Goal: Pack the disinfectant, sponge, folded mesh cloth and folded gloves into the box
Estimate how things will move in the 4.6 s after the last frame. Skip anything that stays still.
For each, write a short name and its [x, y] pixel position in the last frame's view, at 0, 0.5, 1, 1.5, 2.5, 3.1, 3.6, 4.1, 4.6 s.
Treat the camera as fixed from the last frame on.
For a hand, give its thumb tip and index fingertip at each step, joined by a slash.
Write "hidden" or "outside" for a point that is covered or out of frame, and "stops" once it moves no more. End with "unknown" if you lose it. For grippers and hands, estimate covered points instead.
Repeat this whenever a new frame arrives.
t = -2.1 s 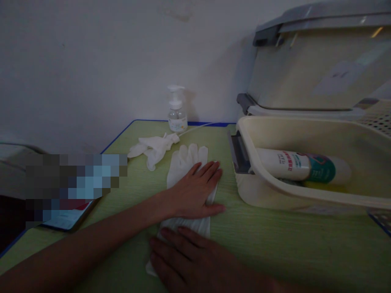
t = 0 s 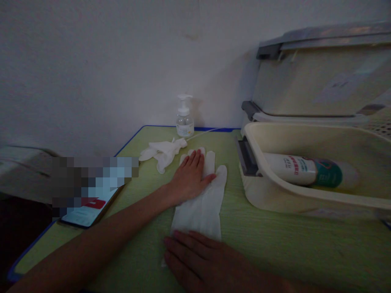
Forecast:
left hand: [216, 173]/[203, 152] [186, 154]/[192, 152] [179, 154]/[185, 146] [184, 154]/[191, 155] [188, 153]/[194, 150] [199, 147]/[203, 147] [201, 146]/[205, 146] [200, 145]/[203, 146] [195, 145]/[201, 145]

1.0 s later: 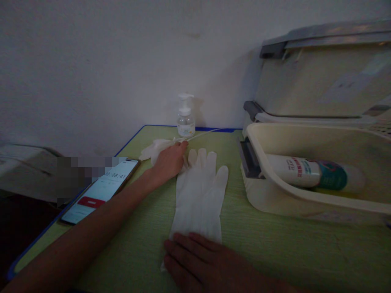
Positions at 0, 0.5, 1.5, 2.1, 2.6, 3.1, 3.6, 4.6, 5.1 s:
left hand: [180, 154]/[186, 146] [185, 155]/[192, 156] [189, 153]/[195, 150] [200, 147]/[204, 147] [202, 146]/[207, 146] [201, 145]/[204, 146] [196, 145]/[202, 145] [192, 139]/[201, 138] [194, 145]/[199, 145]

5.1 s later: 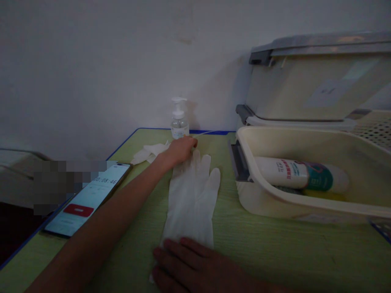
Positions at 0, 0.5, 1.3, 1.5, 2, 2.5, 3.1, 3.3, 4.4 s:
left hand: [188, 148]/[193, 148] [211, 166]/[200, 150] [207, 161]/[207, 162] [207, 160]/[209, 161] [207, 162]/[208, 163] [206, 162]/[208, 162] [204, 161]/[210, 156] [204, 163]/[209, 153] [206, 159]/[207, 144]
right hand: [164, 291]/[155, 270] [165, 292]/[155, 270] outside/[154, 270] outside/[155, 270] outside/[155, 270] outside/[155, 269] outside/[155, 270] outside/[155, 270] outside/[155, 268]

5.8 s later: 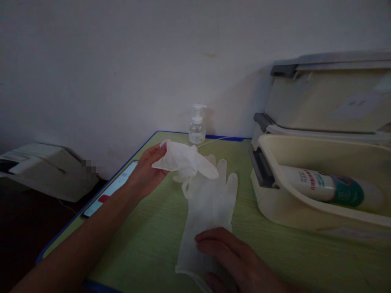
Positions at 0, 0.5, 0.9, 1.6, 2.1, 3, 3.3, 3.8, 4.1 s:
white disposable glove: [185, 161] [195, 168] [193, 132] [210, 154] [202, 165] [211, 166] [224, 157] [215, 209] [212, 209]
left hand: [174, 143]/[177, 149] [177, 144]/[173, 135] [177, 107]/[189, 92] [188, 99]/[186, 84] [212, 104]/[203, 99] [218, 109]/[214, 110] [206, 158]/[213, 162] [184, 243]/[196, 250] [178, 237]/[189, 244]
right hand: [211, 267]/[196, 252] [224, 213]/[216, 215] [218, 125]/[215, 106] [227, 92]/[221, 61] [222, 110]/[222, 100] [255, 109]/[262, 110] [297, 190]/[282, 203] [232, 267]/[229, 280] [241, 271]/[233, 288]

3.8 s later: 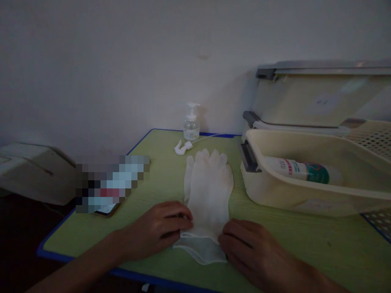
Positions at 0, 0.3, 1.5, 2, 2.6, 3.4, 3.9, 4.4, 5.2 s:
white disposable glove: [202, 244] [202, 244] [202, 244] [203, 218] [210, 178] [216, 125] [214, 127] [217, 114] [207, 195]
white disposable glove: [209, 195] [207, 193] [206, 196] [206, 195] [212, 172] [220, 111] [220, 109] [219, 103] [209, 190]
left hand: [182, 224]/[193, 230] [177, 217]/[187, 223] unknown
right hand: [224, 238]/[222, 250] [231, 237]/[225, 253] [222, 254]/[223, 266] [230, 247]/[225, 260] [241, 198]/[236, 209] [277, 44]/[274, 49] unknown

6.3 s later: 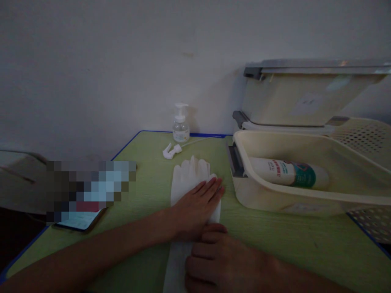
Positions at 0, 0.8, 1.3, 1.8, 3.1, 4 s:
white disposable glove: [191, 208] [197, 212] [198, 212] [197, 212] [197, 216] [196, 212]
left hand: [222, 223]/[224, 189] [209, 174]/[215, 176] [219, 181]/[220, 172] [215, 178]/[215, 180] [193, 195]/[197, 201] [217, 181]/[220, 175]
right hand: [185, 278]/[196, 279] [180, 287]/[184, 283] [181, 287]/[184, 283] [182, 289]/[182, 280] [182, 288]/[184, 282] [181, 288]/[181, 281]

